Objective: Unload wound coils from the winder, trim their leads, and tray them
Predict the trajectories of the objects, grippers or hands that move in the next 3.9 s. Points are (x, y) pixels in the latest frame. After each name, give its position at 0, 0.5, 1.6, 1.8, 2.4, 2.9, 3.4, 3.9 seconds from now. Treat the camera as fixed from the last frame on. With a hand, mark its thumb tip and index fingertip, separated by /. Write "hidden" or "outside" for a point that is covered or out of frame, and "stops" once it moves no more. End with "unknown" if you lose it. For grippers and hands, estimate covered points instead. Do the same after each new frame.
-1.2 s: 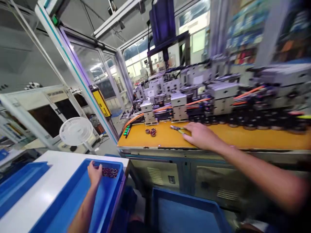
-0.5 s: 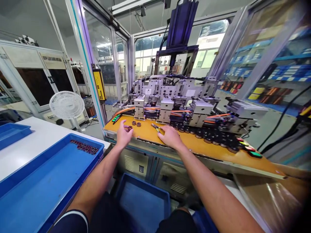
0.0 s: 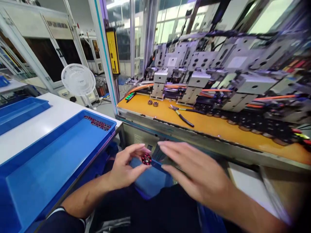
red-wound ring coil: (146, 159) (149, 167) (153, 175) (155, 180) (156, 185) (157, 189) (159, 188) (156, 185)
left hand: (149, 166)/(144, 144) (153, 177)/(145, 149) (151, 184)/(153, 168) (155, 192)/(158, 171) (154, 188)/(159, 175) (153, 186)/(156, 180) (154, 180)/(160, 179) (147, 174)/(153, 174)
right hand: (169, 160)/(161, 147) (173, 222)/(156, 200) (167, 176)/(165, 184) (160, 174)/(164, 186) (163, 176)/(171, 191) (158, 181)/(157, 180) (160, 184)/(161, 190) (155, 183)/(156, 184)

